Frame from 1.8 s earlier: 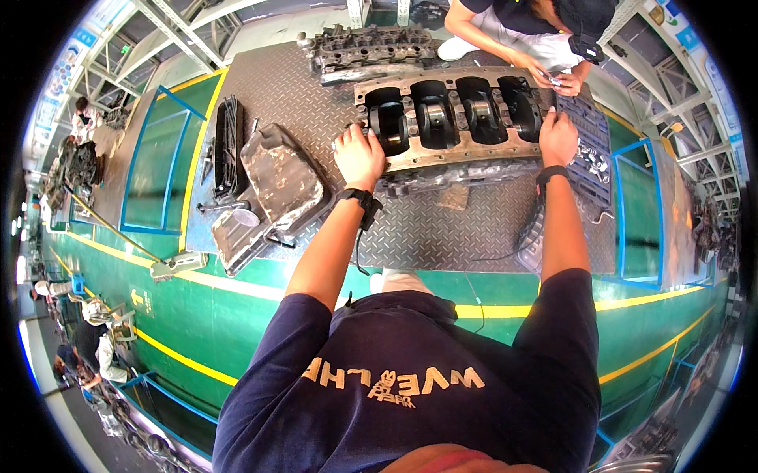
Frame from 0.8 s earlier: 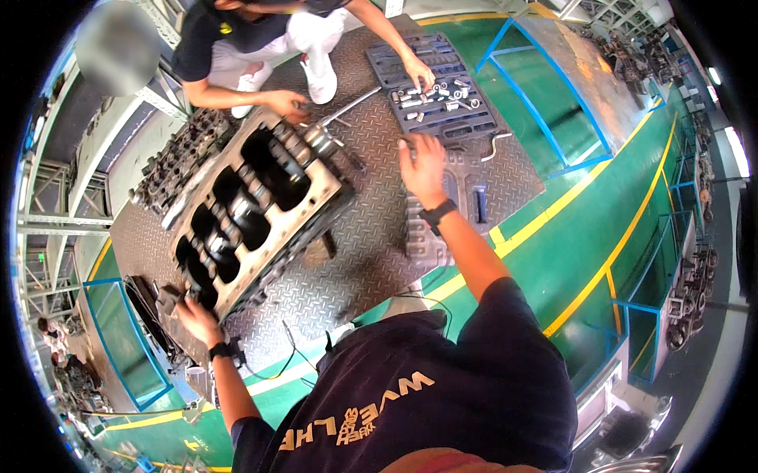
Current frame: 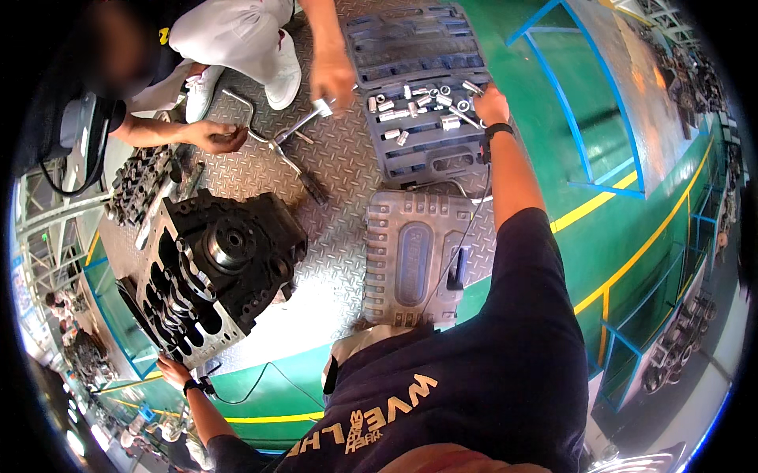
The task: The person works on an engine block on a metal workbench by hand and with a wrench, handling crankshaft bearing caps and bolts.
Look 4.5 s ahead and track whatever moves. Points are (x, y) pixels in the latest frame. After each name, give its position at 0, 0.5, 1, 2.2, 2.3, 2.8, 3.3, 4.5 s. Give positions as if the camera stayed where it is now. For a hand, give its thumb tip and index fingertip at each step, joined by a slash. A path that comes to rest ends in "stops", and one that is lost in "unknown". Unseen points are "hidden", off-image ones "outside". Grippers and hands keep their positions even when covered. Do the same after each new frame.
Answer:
chrome wrench socket: (473, 88) hidden hidden (191, 297) (190, 294) (178, 323) stops
left hand: (161, 353)/(161, 356) (158, 352)/(158, 358) (171, 364)/(165, 358) (170, 331)/(164, 329) (171, 331)/(164, 329) (170, 333)/(163, 331) (169, 329)/(163, 328) (169, 328)/(167, 326)
right hand: (473, 96)/(484, 90) (457, 92)/(469, 80) (444, 88)/(445, 82) (200, 298)/(187, 283) (200, 295)/(188, 280) (195, 319)/(164, 304) (203, 335)/(181, 313) (226, 230)/(259, 211)

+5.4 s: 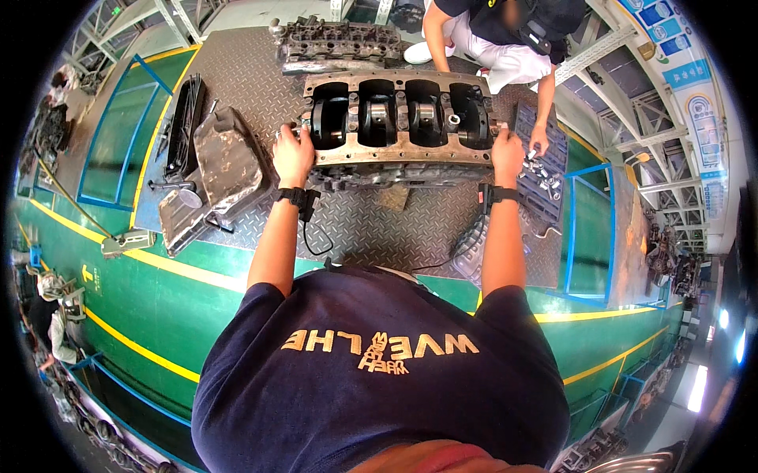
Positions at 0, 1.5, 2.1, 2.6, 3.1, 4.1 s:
chrome wrench socket: (455, 119) (456, 115) (471, 160) (471, 164) (469, 145) (466, 147)
right hand: (504, 125)/(504, 136) (449, 125)/(466, 100) (445, 171)/(497, 149) (470, 172)/(486, 154) (494, 141)/(456, 125) (487, 131)/(469, 137)

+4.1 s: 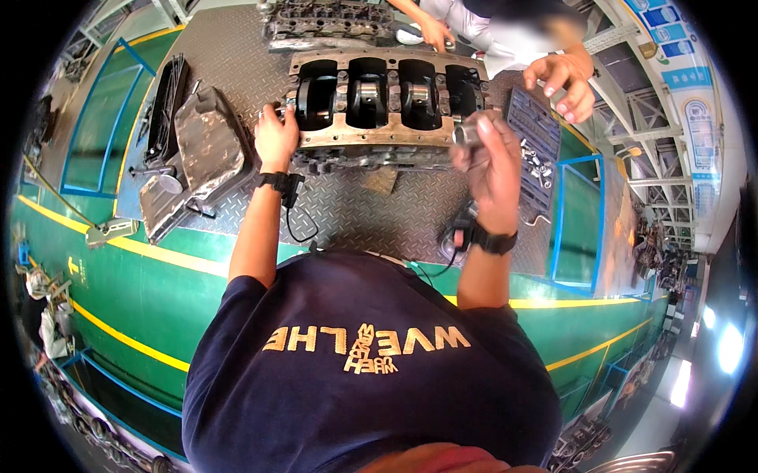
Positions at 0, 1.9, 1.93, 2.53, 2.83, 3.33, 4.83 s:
chrome wrench socket: (467, 134) hidden hidden (442, 77) (446, 70) (448, 83) (460, 102)
left hand: (290, 107)/(274, 108) (295, 109)/(281, 110) (294, 109)/(279, 110) (293, 108)/(278, 110) (293, 109)/(278, 109) (290, 111)/(275, 110) (401, 69)/(392, 60)
right hand: (489, 117)/(469, 122) (442, 70)/(447, 57) (440, 70)/(448, 58) (448, 84)/(439, 73) (443, 75)/(455, 68) (454, 88)/(458, 79) (486, 211)/(496, 207)

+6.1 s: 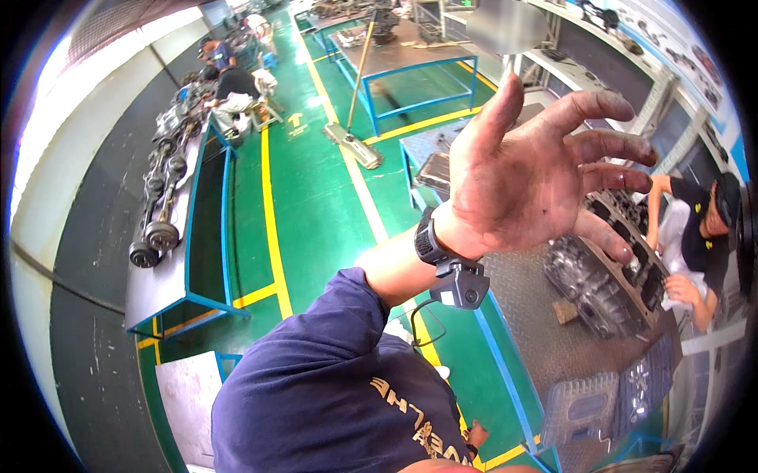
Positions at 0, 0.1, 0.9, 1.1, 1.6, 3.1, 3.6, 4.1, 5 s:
left hand: (499, 61)/(628, 104) (452, 55)/(592, 83) (332, 176)/(355, 177) (345, 178)/(367, 180) (367, 186)/(391, 192) (380, 189)/(403, 196) (386, 186)/(409, 194) (391, 186)/(415, 194) (495, 211)/(506, 216)
right hand: (477, 421)/(473, 425) (483, 418)/(480, 419) (608, 407)/(626, 234) outside/(646, 266) outside/(629, 426) unknown

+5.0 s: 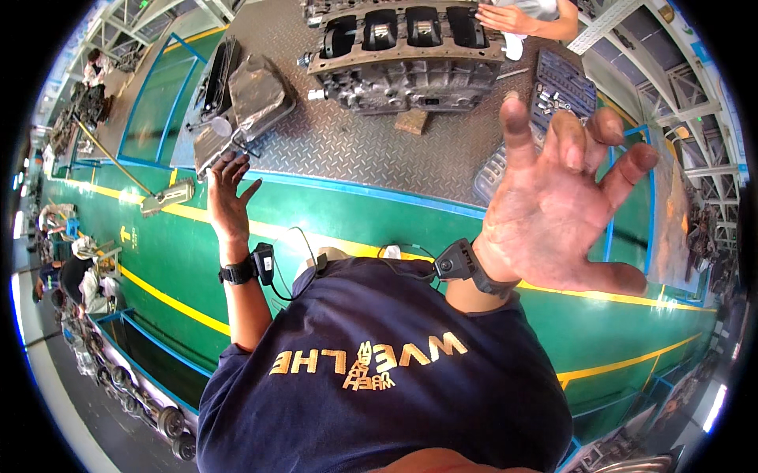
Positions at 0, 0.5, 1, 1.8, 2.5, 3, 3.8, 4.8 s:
left hand: (207, 173)/(229, 154) (244, 92)/(265, 87) (308, 47)/(300, 47) (324, 44)/(307, 51) (325, 42)/(309, 50) (334, 40)/(319, 49) stops
right hand: (640, 310)/(660, 157) (616, 182)/(588, 71) (491, 95)/(506, 91) (474, 179)/(510, 177) (472, 181)/(509, 179) (477, 179)/(510, 178) (476, 175)/(511, 174) (471, 173)/(506, 176)

